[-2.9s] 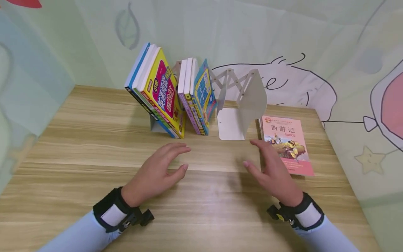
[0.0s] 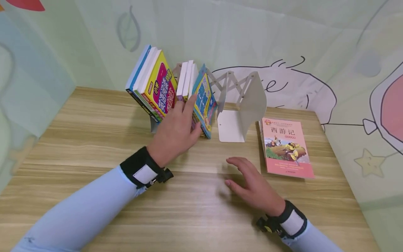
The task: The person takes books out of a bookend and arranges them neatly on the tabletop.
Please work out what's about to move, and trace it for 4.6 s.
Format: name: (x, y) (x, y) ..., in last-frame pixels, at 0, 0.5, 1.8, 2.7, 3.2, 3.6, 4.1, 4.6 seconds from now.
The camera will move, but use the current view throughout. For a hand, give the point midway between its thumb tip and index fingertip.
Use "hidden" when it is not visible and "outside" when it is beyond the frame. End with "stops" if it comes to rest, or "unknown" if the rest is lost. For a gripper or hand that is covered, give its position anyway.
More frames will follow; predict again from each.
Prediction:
blue book with yellow title panel: (203, 100) (203, 107) (216, 150) (225, 164) (255, 144) (289, 135) (291, 146) (289, 146)
left hand: (190, 110) (189, 117) (189, 148) (194, 153) (194, 149) (192, 151) (188, 157) (187, 160)
right hand: (218, 169) (218, 170) (226, 159) (232, 165) (267, 150) (299, 141) (304, 147) (297, 148)

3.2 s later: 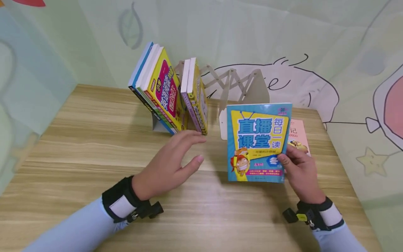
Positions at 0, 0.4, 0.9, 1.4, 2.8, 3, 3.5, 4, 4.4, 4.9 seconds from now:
blue book with yellow title panel: (258, 143) (293, 133) (295, 145) (293, 145) stops
left hand: (198, 148) (195, 149) (191, 155) (190, 158) (188, 161) (188, 160) (190, 162) (189, 149) (192, 123) (196, 116)
right hand: (270, 148) (302, 140) (306, 145) (299, 146) (280, 146) (258, 150) (220, 165) (221, 169) (225, 171) (225, 173)

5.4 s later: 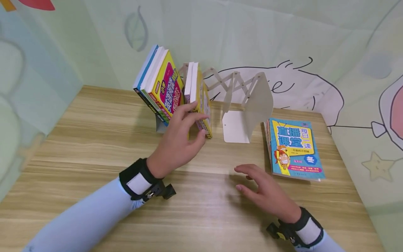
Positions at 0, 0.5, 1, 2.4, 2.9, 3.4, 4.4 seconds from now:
yellow Wimpy Kid diary book: (202, 101) (205, 105) (206, 112) (230, 163) (234, 165) (273, 146) (296, 147)
left hand: (198, 123) (189, 113) (190, 119) (194, 165) (195, 162) (192, 155) (188, 156)
right hand: (227, 176) (227, 176) (228, 176) (232, 162) (240, 167) (282, 152) (304, 148)

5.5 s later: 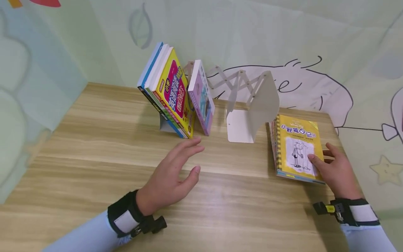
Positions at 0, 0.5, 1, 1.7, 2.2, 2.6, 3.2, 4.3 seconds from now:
purple book with whale picture: (201, 97) (201, 97) (201, 97) (201, 97) (201, 97) (201, 97) (202, 97) (200, 105)
left hand: (194, 158) (196, 159) (195, 157) (194, 154) (194, 154) (190, 141) (196, 120) (199, 116)
right hand: (309, 148) (305, 148) (305, 149) (273, 150) (237, 157) (231, 159) (230, 164) (233, 167)

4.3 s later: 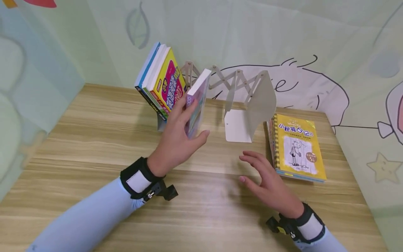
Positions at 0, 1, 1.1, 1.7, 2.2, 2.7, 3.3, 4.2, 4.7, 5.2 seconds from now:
purple book with whale picture: (197, 104) (219, 162) (222, 163) (226, 172) (257, 157) (299, 143) (303, 147) stops
left hand: (197, 115) (192, 159) (193, 162) (197, 166) (192, 162) (185, 159) (191, 164) (189, 165) (190, 165) (189, 161)
right hand: (231, 167) (234, 159) (234, 161) (238, 168) (268, 160) (307, 149) (315, 149) (297, 151) (235, 168) (219, 174)

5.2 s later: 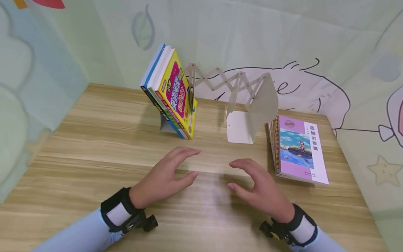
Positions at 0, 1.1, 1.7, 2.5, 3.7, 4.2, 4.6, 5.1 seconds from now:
large yellow and magenta English workbook: (177, 92) (177, 93) (178, 97) (171, 116) (220, 175) (223, 174) (217, 178) (217, 179)
left hand: (192, 160) (161, 100) (160, 98) (148, 108) (182, 147) (182, 151) (181, 153) (184, 155)
right hand: (221, 173) (231, 180) (237, 178) (238, 175) (240, 177) (239, 172) (232, 175) (235, 174)

